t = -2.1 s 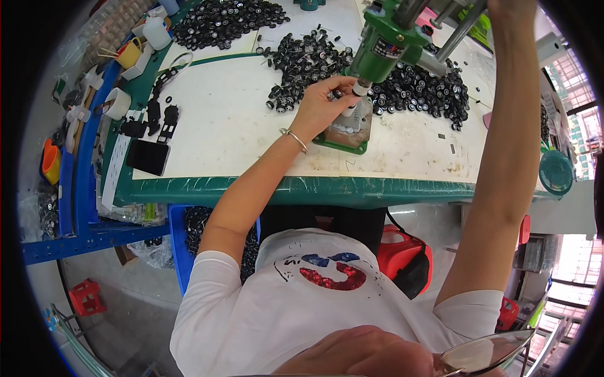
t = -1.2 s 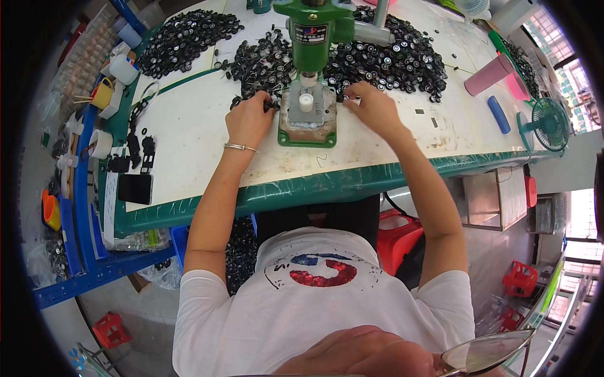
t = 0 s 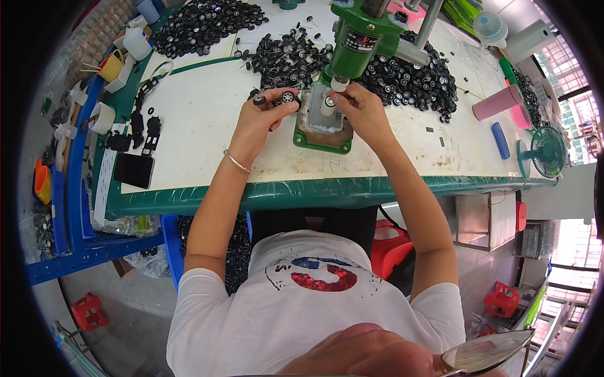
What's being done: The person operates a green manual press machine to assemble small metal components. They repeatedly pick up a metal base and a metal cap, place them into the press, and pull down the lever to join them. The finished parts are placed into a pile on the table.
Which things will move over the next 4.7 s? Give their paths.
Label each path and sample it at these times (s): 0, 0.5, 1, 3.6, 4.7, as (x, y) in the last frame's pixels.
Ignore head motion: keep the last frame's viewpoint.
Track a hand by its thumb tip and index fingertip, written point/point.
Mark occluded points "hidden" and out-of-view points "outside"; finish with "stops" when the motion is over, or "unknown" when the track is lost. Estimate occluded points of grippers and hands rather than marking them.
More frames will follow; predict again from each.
bunch of black wheel-and-axle assemblies: (260, 100) (270, 98) (301, 91) (286, 90) (291, 92)
black wheel with metal axle: (287, 97) (300, 100) (333, 90) hidden hidden
left hand: (295, 106)/(294, 95) (307, 109)/(306, 99) (331, 99)/(328, 96) (294, 72)/(294, 70) (290, 101)/(283, 97)
right hand: (335, 97)/(334, 93) (338, 93)/(337, 89) (397, 70)/(391, 67) unknown

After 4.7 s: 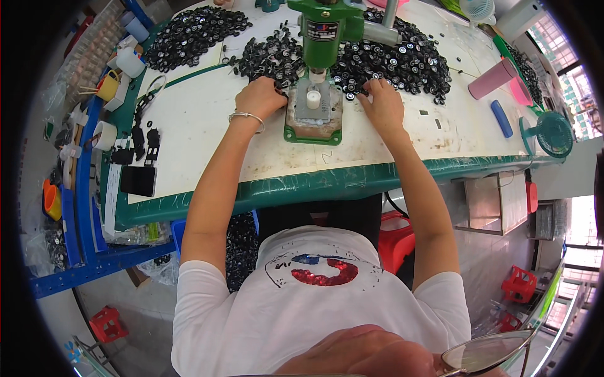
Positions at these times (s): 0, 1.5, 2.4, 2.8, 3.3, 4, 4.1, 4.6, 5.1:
bunch of black wheel-and-axle assemblies: (280, 90) (281, 84) (289, 85) (291, 86) (292, 82) (273, 108) (275, 107) (250, 107) (260, 108)
small black wheel: (364, 92) (314, 98) (314, 98) (314, 98) (312, 98) hidden hidden hidden hidden
small black wheel: hidden hidden hidden hidden hidden (397, 119) (397, 127) (349, 99) (336, 92)
left hand: (279, 100)/(273, 97) (314, 91)/(313, 87) (321, 91)/(318, 85) (320, 91)/(318, 87) (322, 89)/(318, 79) (282, 112)/(279, 106) (282, 112)/(278, 105) (271, 94)/(268, 97) (281, 96)/(278, 98)
right hand: (364, 94)/(369, 88) (333, 89)/(333, 73) unknown

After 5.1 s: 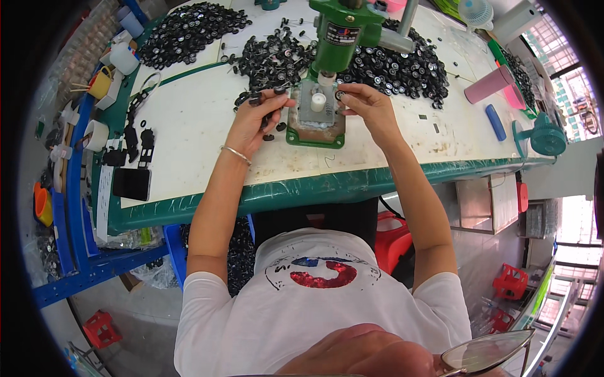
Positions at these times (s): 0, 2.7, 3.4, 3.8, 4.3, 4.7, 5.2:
metal press lever: (409, 16) (410, 11) outside stops
bunch of black wheel-and-axle assemblies: (261, 109) (286, 84) (248, 129) (211, 253) hidden hidden hidden
small black wheel: (340, 95) (310, 96) hidden hidden hidden hidden hidden
black wheel with metal axle: (281, 90) (310, 79) hidden hidden hidden hidden hidden
small black wheel: hidden hidden (364, 94) (373, 100) (380, 97) (380, 96) (322, 94)
black wheel with metal axle: hidden hidden hidden hidden hidden (275, 103) (279, 76)
left hand: (284, 98)/(281, 99) (312, 85)/(311, 79) (261, 107)/(269, 103) (228, 253)/(230, 243) (266, 214)/(271, 202) (265, 106)/(271, 99) (275, 83)/(275, 80)

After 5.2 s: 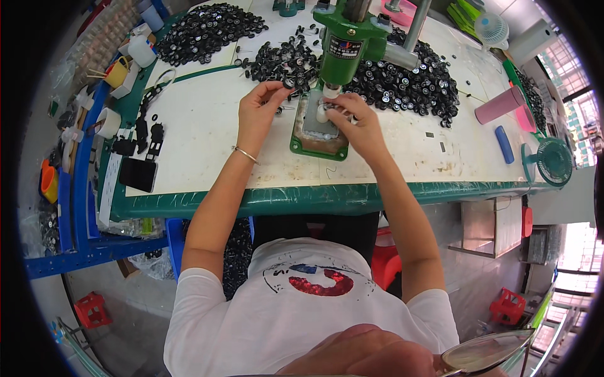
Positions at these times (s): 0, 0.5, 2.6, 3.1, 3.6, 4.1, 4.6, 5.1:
metal press lever: (417, 23) (417, 23) (422, 5) (421, 22) (416, 24) stops
small black wheel: (329, 106) (325, 110) (329, 108) (272, 109) hidden hidden hidden hidden
black wheel with metal axle: (289, 84) (324, 95) (329, 89) hidden hidden hidden hidden hidden
small black wheel: hidden hidden hidden hidden (380, 112) (354, 105) (324, 109) (325, 110)
black wheel with metal axle: hidden hidden hidden hidden (263, 87) (290, 97) (299, 100) (305, 100)
left hand: (285, 91)/(285, 88) (325, 104)/(325, 97) (332, 101)/(330, 85) (280, 110)/(278, 106) (261, 87)/(258, 87) (288, 102)/(294, 92) (303, 105)/(307, 93) (312, 110)/(312, 93)
right hand: (331, 115)/(329, 102) (334, 114)/(337, 91) unknown

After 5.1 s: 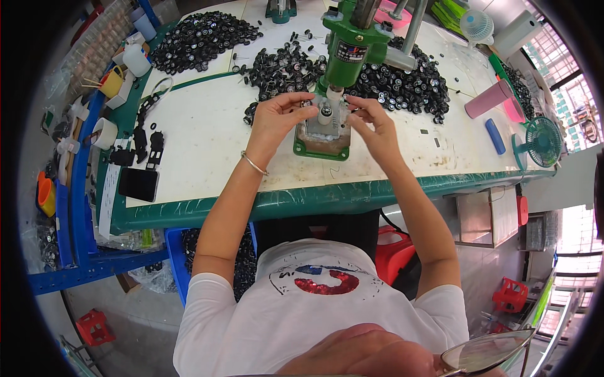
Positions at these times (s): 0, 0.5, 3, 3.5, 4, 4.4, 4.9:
metal press lever: (415, 24) (415, 24) hidden hidden (426, 23) (415, 27) (405, 31)
black wheel with metal axle: (307, 104) (331, 99) (328, 102) hidden hidden hidden hidden
left hand: (313, 113)/(312, 96) (326, 106)/(327, 91) (333, 105)/(329, 85) (331, 106)/(327, 86) (313, 93)/(315, 79) (265, 95)/(261, 92) (273, 94)/(268, 88)
right hand: (350, 118)/(350, 99) (435, 51)/(427, 42) unknown

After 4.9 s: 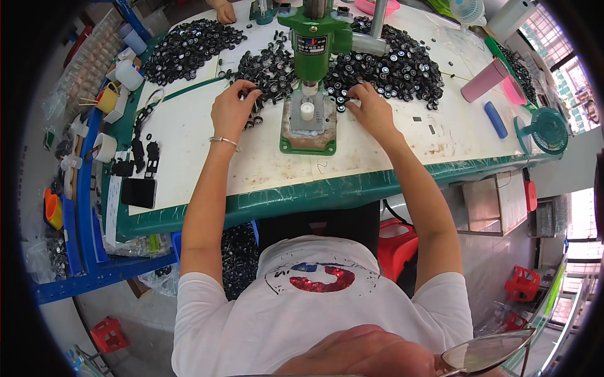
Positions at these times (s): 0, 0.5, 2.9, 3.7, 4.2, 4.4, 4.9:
metal press lever: (378, 17) (378, 17) (403, 17) (391, 13) (383, 15) stops
small black wheel: (354, 102) (316, 98) (311, 110) hidden hidden hidden hidden
black wheel with metal axle: (247, 93) (284, 93) (312, 100) (229, 93) hidden hidden hidden
small black wheel: hidden hidden hidden hidden (343, 107) (350, 105) (314, 104)
left hand: (258, 95)/(253, 90) (290, 103)/(287, 86) (318, 106)/(312, 85) (246, 85)/(248, 83) (265, 101)/(258, 94) (259, 99)/(254, 96) (262, 105)/(256, 100)
right hand: (349, 104)/(353, 97) (316, 100)/(316, 93) unknown

